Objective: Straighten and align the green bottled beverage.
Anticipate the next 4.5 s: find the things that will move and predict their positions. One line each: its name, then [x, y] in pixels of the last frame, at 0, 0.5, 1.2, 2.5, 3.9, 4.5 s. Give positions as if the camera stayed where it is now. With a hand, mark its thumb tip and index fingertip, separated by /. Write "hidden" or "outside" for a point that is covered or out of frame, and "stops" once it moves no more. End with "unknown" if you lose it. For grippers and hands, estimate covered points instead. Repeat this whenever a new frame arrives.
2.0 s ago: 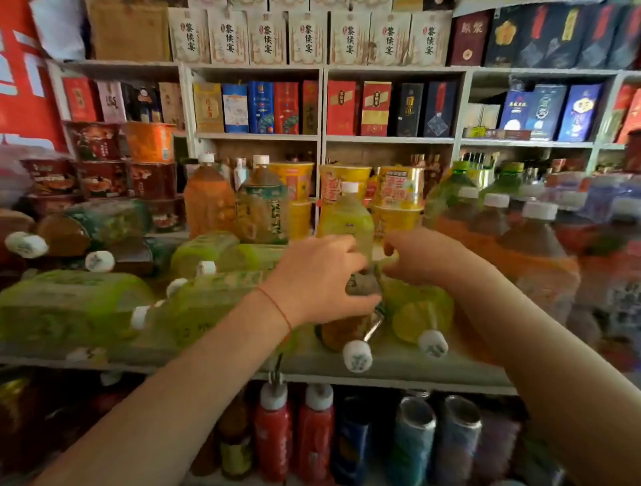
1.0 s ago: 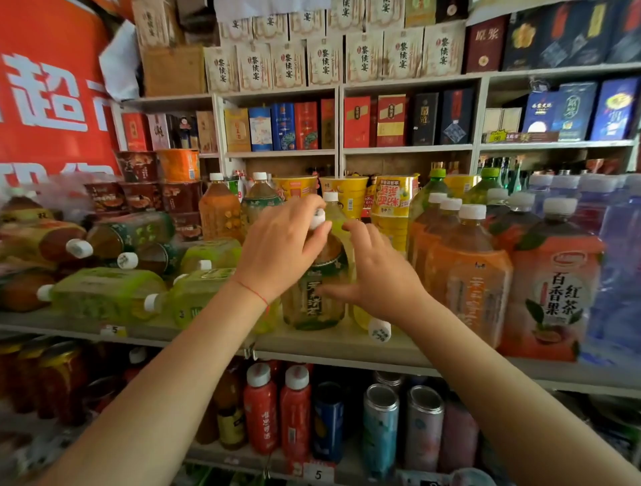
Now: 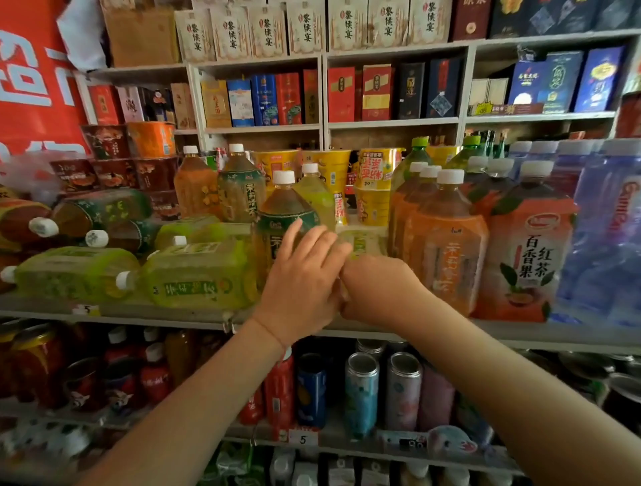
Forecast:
dark green-label tea bottle: [283, 230] [283, 230] [301, 238] [256, 207] stops
light green tea bottle: [195, 277] [195, 277] [195, 277] [212, 250] [267, 246] [267, 246]
light green tea bottle: [232, 233] [232, 233] [232, 233] hidden [235, 243] [211, 241]
light green tea bottle: [187, 233] [187, 233] [187, 233] [187, 233] [169, 236] [151, 231]
left hand: [338, 285]/[342, 252] [378, 255]/[331, 199] [328, 244]/[279, 189] [143, 238]/[135, 211] [166, 264]/[169, 247] [215, 255]/[188, 198]
right hand: [337, 289]/[338, 263] [337, 175]/[353, 178] [364, 172]/[371, 170] [146, 248]/[203, 202] [186, 263]/[180, 244] [190, 174]/[204, 181]

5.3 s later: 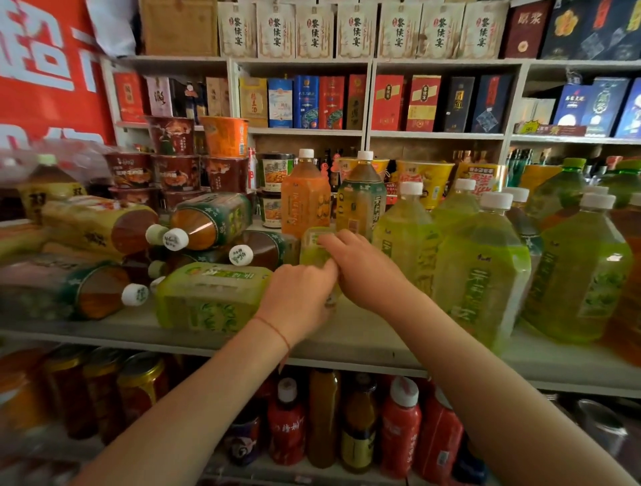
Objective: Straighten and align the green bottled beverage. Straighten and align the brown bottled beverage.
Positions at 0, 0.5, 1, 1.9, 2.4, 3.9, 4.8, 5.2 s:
light green tea bottle: [319, 251] [318, 232] [329, 246] [329, 236] stops
light green tea bottle: [212, 298] [212, 298] [212, 298] [244, 278] [263, 263] [370, 269] stops
dark green-label tea bottle: [265, 250] hidden hidden hidden hidden [265, 264] [260, 238] [252, 208]
left hand: [336, 286]/[337, 260] [326, 206]/[319, 182] [329, 232]/[320, 207] [283, 291]/[269, 231] [291, 280]/[243, 242] [243, 289]/[235, 270] [187, 237]/[185, 224] [177, 219]/[170, 197]
right hand: [342, 268]/[317, 238] [296, 262]/[322, 197] [322, 241]/[349, 193] [284, 246]/[289, 242] [225, 231]/[271, 202] [250, 293]/[245, 250] [243, 222]/[282, 196] [171, 240]/[189, 181]

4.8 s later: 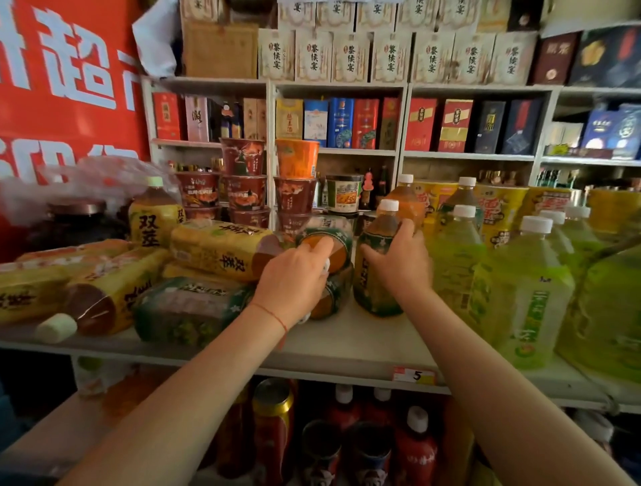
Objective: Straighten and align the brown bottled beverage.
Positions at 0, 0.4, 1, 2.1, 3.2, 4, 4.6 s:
dark green-label tea bottle: [381, 263] [386, 230] stops
dark green-label tea bottle: [325, 243] [335, 249] [386, 287] [414, 283] stops
dark green-label tea bottle: [333, 291] [333, 291] [323, 282] [323, 269] [327, 237] stops
yellow-label tea bottle: [225, 250] [225, 250] [225, 250] [225, 250] [224, 243] [313, 254] [333, 273]
left hand: [326, 263]/[326, 250] [343, 247]/[337, 226] [315, 305]/[307, 280] [304, 223]/[303, 200] [267, 267]/[273, 219] [316, 212]/[303, 193] [349, 228]/[335, 211]
right hand: [362, 246]/[399, 221] [321, 267]/[335, 209] [360, 256]/[400, 229] [300, 265]/[330, 219] [306, 237]/[301, 220] [293, 265]/[330, 189] [316, 283]/[368, 225]

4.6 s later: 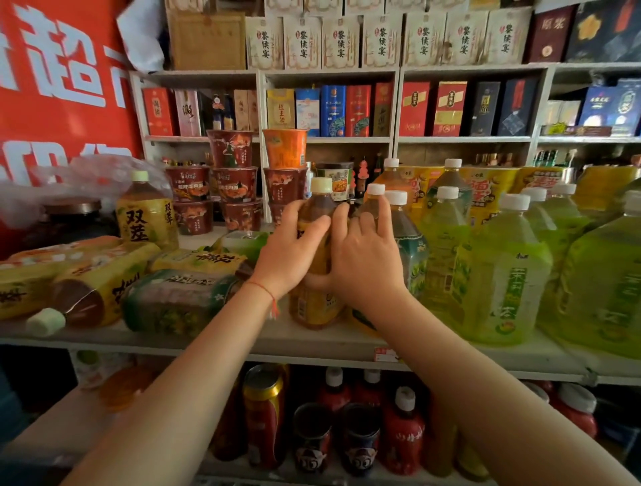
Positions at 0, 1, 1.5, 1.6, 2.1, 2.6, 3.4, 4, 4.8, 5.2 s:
dark green-label tea bottle: [182, 304] [182, 304] [182, 304] [182, 304] [182, 304] [182, 304] [182, 304] [201, 288] [240, 264] [260, 257]
yellow-label tea bottle: [317, 259] [345, 247] stops
yellow-label tea bottle: [200, 263] [199, 270] [221, 253] [219, 246] [189, 227] [193, 230] [231, 232] [239, 227] stops
green-capped green tea bottle: [240, 243] [240, 243] [240, 243] [240, 243] [240, 243] [261, 272] [259, 241] [259, 215] stops
left hand: [329, 212]/[317, 197] [241, 248]/[244, 252] [219, 259]/[225, 241] [220, 258]/[220, 232] [197, 212]/[178, 193] [195, 212]/[167, 187] [231, 209]/[211, 190] [199, 319]/[217, 259] [236, 264]/[229, 229] [230, 242]/[235, 238]
right hand: [299, 268]/[350, 209] [256, 269]/[255, 267] [252, 251]/[259, 257] [245, 221]/[252, 231] [211, 226]/[230, 211] [220, 265]/[245, 247] [245, 211]/[253, 191] [204, 305]/[215, 258] [193, 234]/[236, 214] [230, 210]/[262, 183]

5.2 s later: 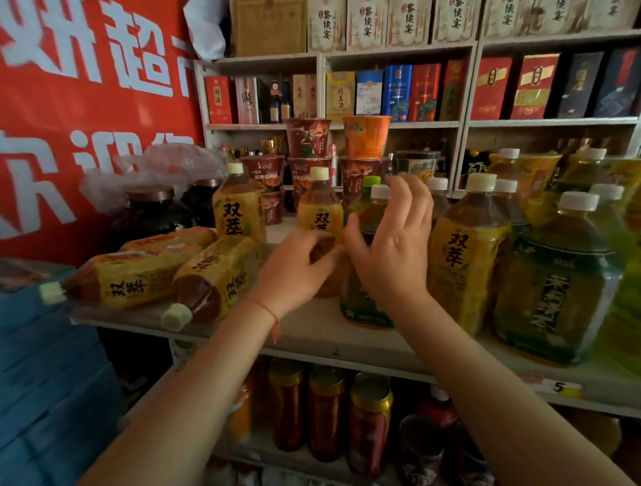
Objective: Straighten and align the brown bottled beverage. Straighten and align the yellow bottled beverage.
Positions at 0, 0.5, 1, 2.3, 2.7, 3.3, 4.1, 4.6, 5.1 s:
dark green-label tea bottle: [373, 263] [387, 265] stops
yellow-label tea bottle: [215, 278] [210, 280] [229, 254] [314, 234] stops
yellow-label tea bottle: [130, 279] [130, 279] [130, 279] [146, 281] [147, 270] [211, 241] [211, 234] stops
yellow-label tea bottle: [170, 240] [170, 240] [170, 240] [170, 240] [170, 240] [170, 240] [167, 254] [157, 232] [175, 227]
left hand: [345, 246]/[346, 240] [198, 237]/[202, 235] [176, 204]/[199, 202] [144, 239]/[145, 231] [132, 281]/[141, 230] [184, 221]/[189, 190] [142, 277]/[139, 243] [111, 202]/[99, 182] [188, 254]/[154, 213]
right hand: [354, 213]/[389, 183] [232, 281]/[191, 230] [214, 279]/[227, 226] [124, 300]/[143, 236] [106, 313]/[123, 242] [182, 204]/[220, 187] [144, 283]/[138, 237] [123, 233]/[144, 194] [135, 203]/[176, 189]

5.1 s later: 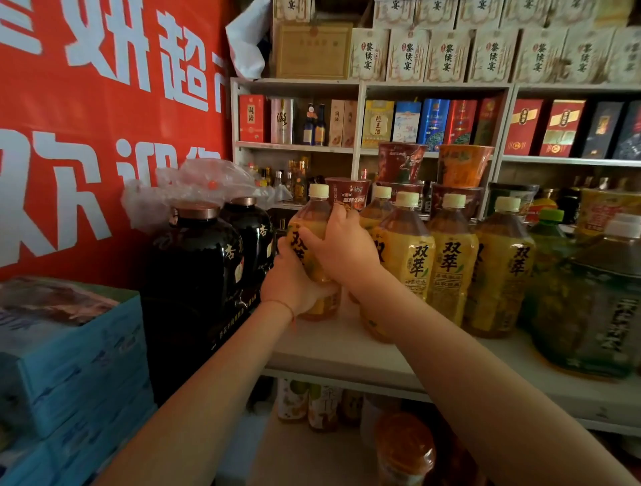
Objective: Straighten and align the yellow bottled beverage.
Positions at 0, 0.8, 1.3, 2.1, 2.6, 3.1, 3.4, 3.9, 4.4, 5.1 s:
dark green-label tea bottle: [596, 303] [596, 303] [596, 303] [596, 303] [596, 303] [574, 311] [587, 296] [629, 301] stops
yellow-label tea bottle: outside outside outside outside outside outside outside outside outside [482, 286]
yellow-label tea bottle: [449, 261] [449, 261] [445, 269] [399, 265] [396, 257] [395, 268] stops
yellow-label tea bottle: [498, 269] [498, 269] [498, 269] [490, 271] [443, 265] [432, 264] stops
yellow-label tea bottle: [401, 261] [383, 274] [327, 266] [321, 268] stops
yellow-label tea bottle: [316, 253] [340, 221] stops
left hand: [342, 284]/[288, 237] [414, 305]/[350, 234] [361, 285]/[289, 226] [431, 301]/[416, 232] [423, 298]/[414, 230] [611, 305]/[553, 246] outside/[584, 245] outside outside [515, 275]/[475, 229]
right hand: [302, 226]/[334, 212] [366, 245]/[403, 228] [419, 247]/[470, 215] [488, 245]/[537, 210] [432, 254]/[478, 218] [593, 234]/[594, 204] outside outside outside [484, 321]/[510, 250]

